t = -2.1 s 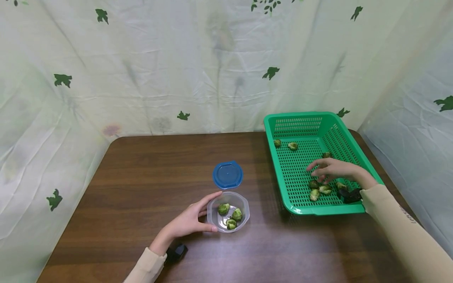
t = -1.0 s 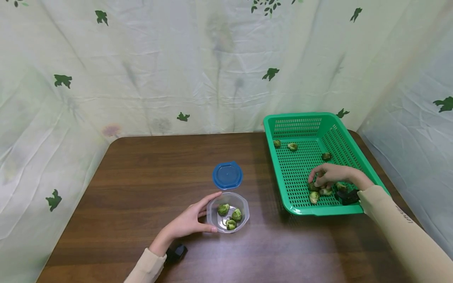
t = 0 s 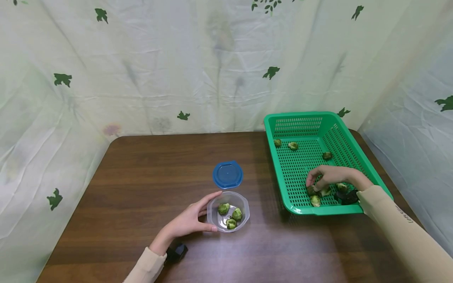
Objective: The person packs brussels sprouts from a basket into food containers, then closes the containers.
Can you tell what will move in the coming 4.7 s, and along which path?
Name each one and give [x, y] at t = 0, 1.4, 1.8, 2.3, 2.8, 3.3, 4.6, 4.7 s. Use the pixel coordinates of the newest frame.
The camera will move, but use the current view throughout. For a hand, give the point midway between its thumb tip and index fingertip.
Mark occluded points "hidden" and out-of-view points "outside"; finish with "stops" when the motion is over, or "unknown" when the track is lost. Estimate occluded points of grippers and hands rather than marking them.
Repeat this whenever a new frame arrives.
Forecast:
brussels sprout: [311, 190] [306, 172] [301, 171] [292, 172] [278, 179] [264, 186] [232, 212] [231, 212]
right hand: [304, 188] [297, 169] [294, 167] [285, 169] [269, 176] [256, 184] [223, 210] [222, 211]

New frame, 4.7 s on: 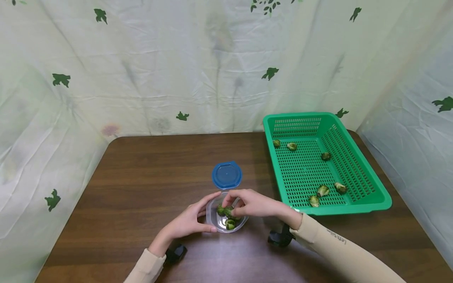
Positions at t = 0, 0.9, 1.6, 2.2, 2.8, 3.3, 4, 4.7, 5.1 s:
brussels sprout: [230, 212] [220, 220] stops
right hand: [221, 211] [219, 214] [237, 195] [263, 170] [281, 150] [290, 140] [293, 135] [290, 139] [289, 141]

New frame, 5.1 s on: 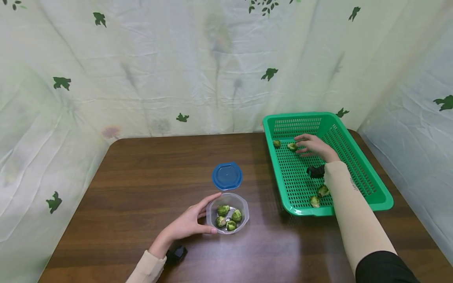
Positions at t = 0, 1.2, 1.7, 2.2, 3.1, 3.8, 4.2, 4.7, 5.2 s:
brussels sprout: [292, 147] [293, 145] [295, 143] [296, 140] [289, 146] [275, 158] [264, 168] [249, 183] [237, 201]
right hand: [289, 141] [288, 143] [290, 141] [291, 138] [284, 144] [271, 156] [259, 165] [243, 181] [232, 198]

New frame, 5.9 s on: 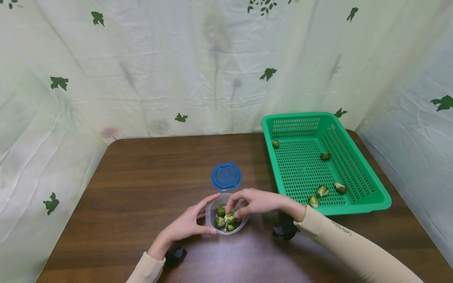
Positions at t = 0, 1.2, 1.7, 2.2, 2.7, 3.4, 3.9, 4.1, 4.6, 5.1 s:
right hand: [224, 214] [225, 205] [236, 188] [257, 169] [277, 156] [302, 144] [314, 145] [315, 147] stops

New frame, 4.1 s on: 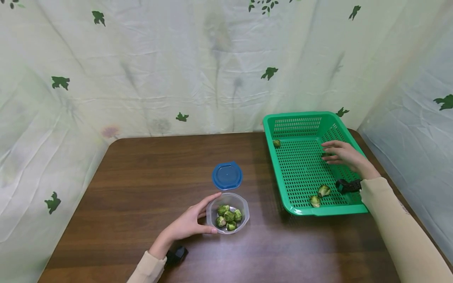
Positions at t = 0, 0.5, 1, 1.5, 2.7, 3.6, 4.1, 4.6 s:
brussels sprout: [325, 156] [325, 156] [325, 155] [322, 158] [311, 151] [292, 151] [279, 156] [266, 164]
right hand: [317, 146] [316, 149] [315, 149] [312, 152] [302, 149] [284, 150] [274, 155] [259, 164]

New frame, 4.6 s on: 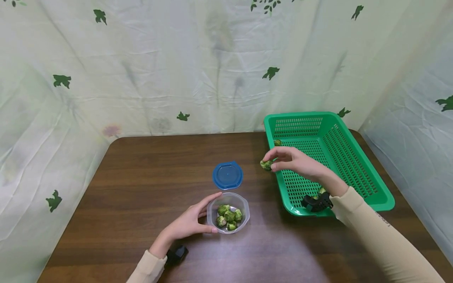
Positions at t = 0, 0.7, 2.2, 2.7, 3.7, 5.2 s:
brussels sprout: [267, 164] [247, 185] [232, 205] stops
right hand: [260, 164] [240, 184] [230, 196] [239, 181] [262, 145] [273, 137]

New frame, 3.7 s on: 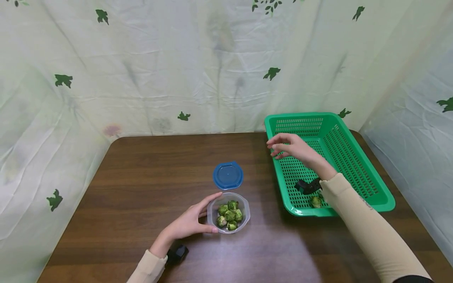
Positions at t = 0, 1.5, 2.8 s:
right hand: [263, 145] [274, 137] [275, 141]

